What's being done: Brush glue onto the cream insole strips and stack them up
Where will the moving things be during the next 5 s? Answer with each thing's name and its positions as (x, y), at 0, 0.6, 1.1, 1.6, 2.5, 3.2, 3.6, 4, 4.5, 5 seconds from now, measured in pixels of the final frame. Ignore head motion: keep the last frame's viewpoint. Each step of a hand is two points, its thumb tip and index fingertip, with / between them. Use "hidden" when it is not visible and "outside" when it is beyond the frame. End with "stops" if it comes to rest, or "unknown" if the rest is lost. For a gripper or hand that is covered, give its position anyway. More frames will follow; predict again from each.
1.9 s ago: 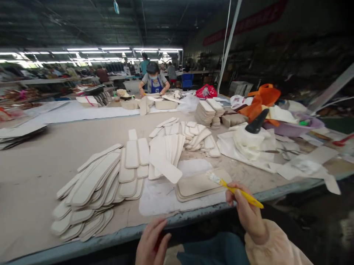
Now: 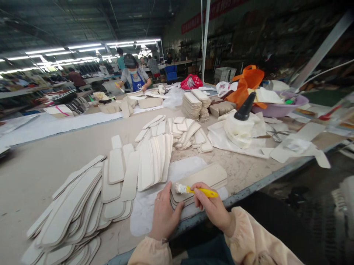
yellow glue brush: (197, 191) (199, 189) (232, 174) (214, 189) (240, 173) (210, 205) (244, 179) (249, 183) (270, 177) (264, 168)
cream insole strip: (131, 176) (131, 176) (131, 176) (131, 176) (131, 176) (131, 176) (131, 176) (131, 176) (130, 172) (163, 173)
left hand: (179, 201)/(171, 183) (181, 201)/(171, 180) (181, 199)/(170, 180) (182, 202)/(171, 181) (181, 200)/(171, 180) (181, 201)/(171, 180) (182, 206)/(172, 184) (154, 202)/(149, 191) (127, 197)/(128, 199) unknown
right hand: (196, 189)/(192, 192) (198, 187)/(196, 191) (229, 170)/(225, 174) (214, 184)/(209, 188) (236, 170)/(234, 177) (210, 206)/(204, 209) (237, 178)/(234, 178) (245, 182)/(241, 180) (272, 177)/(264, 172) (257, 171)/(252, 165)

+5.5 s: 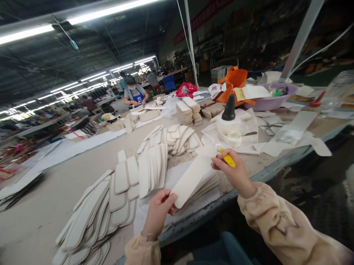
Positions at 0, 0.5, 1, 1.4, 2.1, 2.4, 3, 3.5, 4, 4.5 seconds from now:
yellow glue brush: (226, 157) (217, 164) (215, 167) (216, 166) (216, 166) (216, 167) (219, 164) (197, 181) (213, 171) (215, 167)
cream insole strip: (193, 177) (191, 182) (191, 185) (192, 184) (191, 187) (190, 187) (190, 188) (188, 190) (190, 188) (191, 187)
left hand: (176, 194)/(176, 197) (171, 193)/(170, 203) (172, 194)/(171, 203) (173, 195)/(171, 203) (172, 195)/(171, 203) (172, 195)/(171, 203) (172, 195)/(171, 204) (172, 196)/(170, 204) (172, 195)/(170, 195) (172, 195)/(170, 198)
right hand: (215, 159)/(223, 157) (208, 169)/(213, 166) (208, 171)/(212, 169) (209, 171)/(212, 168) (211, 172)/(212, 169) (212, 173)/(213, 169) (212, 171)/(213, 167) (194, 199)/(194, 188) (207, 180)/(208, 174) (209, 175)/(211, 171)

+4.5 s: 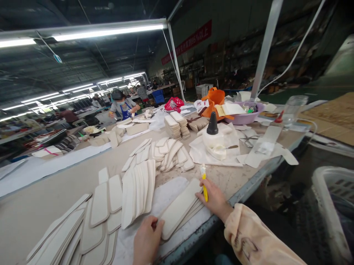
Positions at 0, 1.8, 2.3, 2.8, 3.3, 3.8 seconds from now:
yellow glue brush: (204, 183) (201, 171) (202, 171) (204, 174) (204, 171) (200, 177)
cream insole strip: (180, 208) (186, 219) (187, 222) (190, 226) (191, 221) (188, 231)
beige backing piece: hidden (186, 220) (187, 224) (190, 228) (191, 223) (188, 233)
left hand: (160, 221)/(158, 224) (188, 256)/(193, 252) unknown
right hand: (198, 193)/(200, 188) (189, 177)/(198, 174) (191, 177)/(199, 174) (192, 178)/(200, 176) (192, 178)/(200, 175) (189, 184)/(196, 181)

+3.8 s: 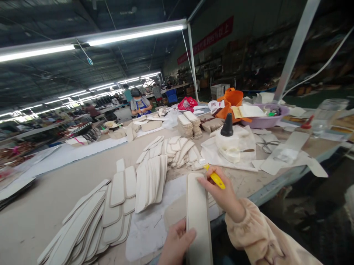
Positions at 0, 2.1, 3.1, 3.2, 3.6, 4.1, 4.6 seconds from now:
yellow glue brush: (212, 174) (196, 209) (188, 206) (193, 202) (217, 185) (188, 212) (212, 192)
right hand: (201, 179)/(209, 178) (192, 212)/(191, 208) (185, 204)/(184, 209) (190, 200)/(189, 204) (213, 184)/(212, 186) (187, 212)/(185, 215) (210, 191)/(208, 194)

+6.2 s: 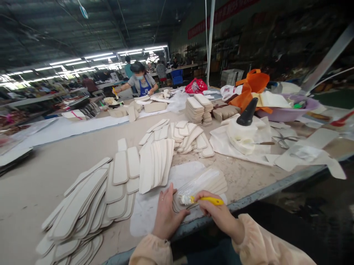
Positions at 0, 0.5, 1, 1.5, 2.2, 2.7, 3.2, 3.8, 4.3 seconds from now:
yellow glue brush: (201, 199) (219, 188) (234, 179) (223, 192) (236, 179) (238, 171) (227, 169) (223, 168) (222, 168)
cream insole strip: (146, 169) (146, 169) (146, 169) (146, 169) (146, 167) (192, 186) (197, 184) (196, 186) (196, 187)
left hand: (185, 211)/(172, 184) (184, 210)/(173, 185) (183, 209)/(174, 186) (186, 215)/(175, 189) (143, 190)/(144, 188) (168, 196)/(168, 194) (175, 195)/(174, 202) stops
right hand: (200, 202)/(197, 203) (217, 190)/(213, 190) (232, 180)/(227, 181) (219, 194)/(214, 194) (232, 179)/(228, 177) (239, 171)/(233, 170) (217, 170)/(223, 167) (214, 171)/(218, 167) (214, 170)/(217, 167)

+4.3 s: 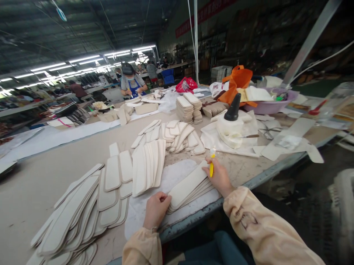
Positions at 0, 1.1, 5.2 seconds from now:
yellow glue brush: (212, 163) (191, 187) (212, 174)
right hand: (205, 167)/(207, 163) (188, 201)/(189, 192) (204, 177)/(207, 175)

